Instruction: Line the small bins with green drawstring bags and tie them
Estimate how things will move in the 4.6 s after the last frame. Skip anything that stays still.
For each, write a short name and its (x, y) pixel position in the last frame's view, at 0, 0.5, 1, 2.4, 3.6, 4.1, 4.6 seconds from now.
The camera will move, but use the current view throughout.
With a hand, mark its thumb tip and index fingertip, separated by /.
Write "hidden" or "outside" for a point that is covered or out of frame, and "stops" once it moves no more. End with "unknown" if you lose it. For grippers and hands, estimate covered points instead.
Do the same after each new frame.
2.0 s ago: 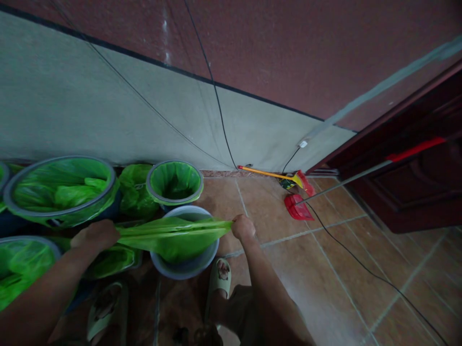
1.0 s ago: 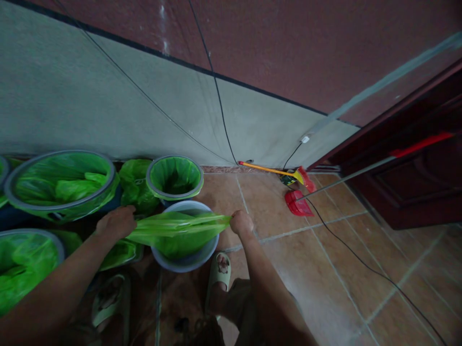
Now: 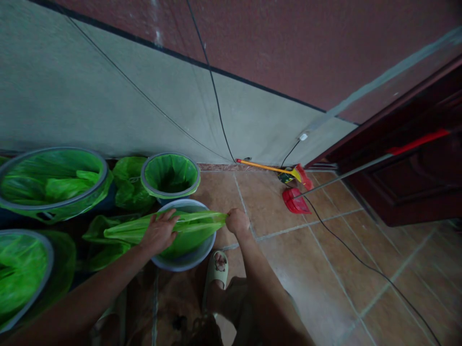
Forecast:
green drawstring bag: (180, 232) (181, 231) (183, 233) (183, 234) (178, 239) (180, 238) (180, 243)
left hand: (173, 232)/(179, 220) (174, 237)/(177, 229) (172, 237)/(176, 237) (174, 230)/(176, 231) (176, 237)/(175, 241) (177, 236)/(176, 237) unknown
right hand: (231, 220)/(228, 219) (230, 220)/(226, 219) (231, 220)/(226, 218) (221, 215)/(218, 210) (185, 234)/(182, 232) (188, 226)/(183, 226) (190, 214)/(183, 214)

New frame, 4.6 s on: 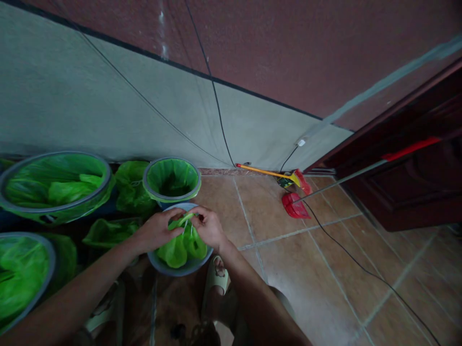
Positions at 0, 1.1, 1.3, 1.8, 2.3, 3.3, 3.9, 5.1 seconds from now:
green drawstring bag: (182, 246) (179, 246) (177, 246) (178, 237) (182, 235) (182, 245) (179, 248) (173, 240)
right hand: (192, 218)/(185, 217) (188, 229)/(194, 222) (181, 227)/(190, 220) (190, 211)/(192, 211) (205, 200)/(194, 213) (191, 223)/(184, 225) (183, 230)/(178, 232) (179, 210)/(179, 219)

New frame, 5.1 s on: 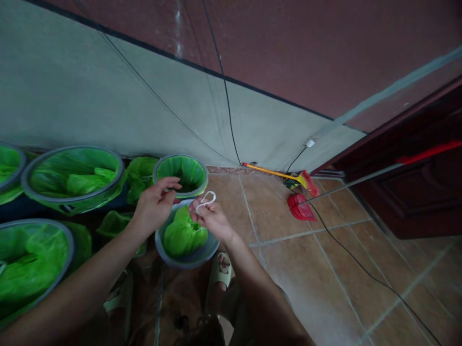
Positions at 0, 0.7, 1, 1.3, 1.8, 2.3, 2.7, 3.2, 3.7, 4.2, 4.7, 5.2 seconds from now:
green drawstring bag: (184, 234) (192, 236) (195, 239) (192, 240) (185, 237) stops
left hand: (182, 195)/(187, 184) (197, 213)/(196, 221) (206, 238)/(205, 246) (205, 228)/(204, 237) unknown
right hand: (190, 205)/(190, 214) (216, 192)/(212, 185) (210, 192)/(202, 187) (214, 196)/(211, 193) (197, 223)/(195, 230) (186, 222)/(190, 224) (192, 220)/(191, 218) (206, 215)/(205, 215) (212, 221)/(210, 222) (206, 219)/(204, 226) (196, 211)/(196, 212) (196, 225)/(195, 227)

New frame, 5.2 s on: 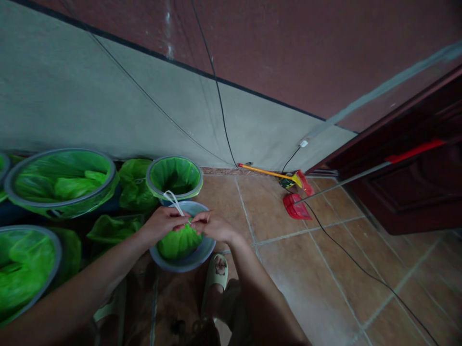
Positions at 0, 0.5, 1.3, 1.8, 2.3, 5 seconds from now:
left hand: (191, 218)/(190, 222) (186, 219)/(189, 220) (191, 218)/(191, 220) (189, 221)/(188, 226) (183, 222)/(183, 226) (177, 198)/(176, 203)
right hand: (190, 227)/(189, 229) (194, 233)/(188, 231) (188, 221)/(189, 225) (198, 221)/(196, 223) (201, 231)/(197, 216) (184, 220)/(180, 222)

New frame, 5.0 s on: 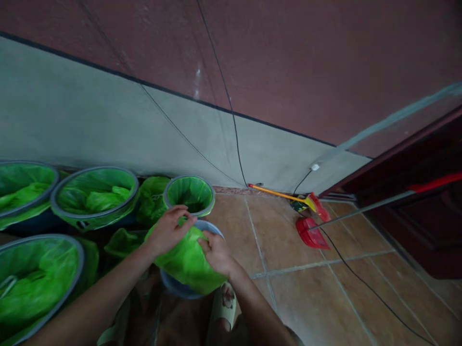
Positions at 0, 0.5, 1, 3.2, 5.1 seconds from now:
green drawstring bag: (188, 258) (169, 200) (151, 182) (153, 188) (153, 188)
green drawstring bag: (125, 244) (125, 244) (125, 244) (125, 244) (134, 204)
left hand: (195, 218)/(192, 222) (135, 197)/(131, 196) (151, 206)/(150, 200) (120, 215)/(118, 198) (88, 191)/(101, 183)
right hand: (198, 240)/(194, 241) (191, 179)/(189, 182) (150, 191)/(155, 183) (128, 209)/(125, 211) (129, 221)/(157, 195)

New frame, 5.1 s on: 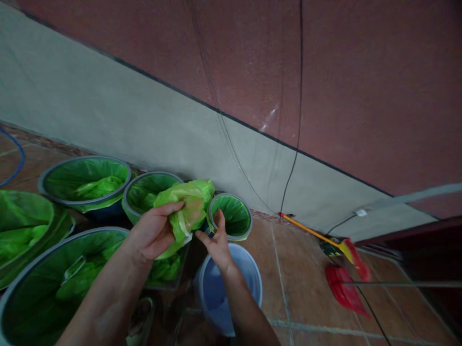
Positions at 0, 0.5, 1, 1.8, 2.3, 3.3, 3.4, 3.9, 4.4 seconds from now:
green drawstring bag: (183, 211) (254, 256) (260, 287) (264, 291) (265, 297) (269, 296) (268, 293) (252, 276) (250, 280)
left hand: (186, 207)/(194, 201) (238, 254)/(237, 241) (251, 254)/(245, 261) (235, 260)/(233, 254) (255, 263)/(247, 263) (264, 269)/(257, 258) (255, 271)/(252, 261) (238, 268)/(233, 273) (232, 274)/(234, 282)
right hand: (194, 235)/(214, 212) (279, 264)/(274, 252) unknown

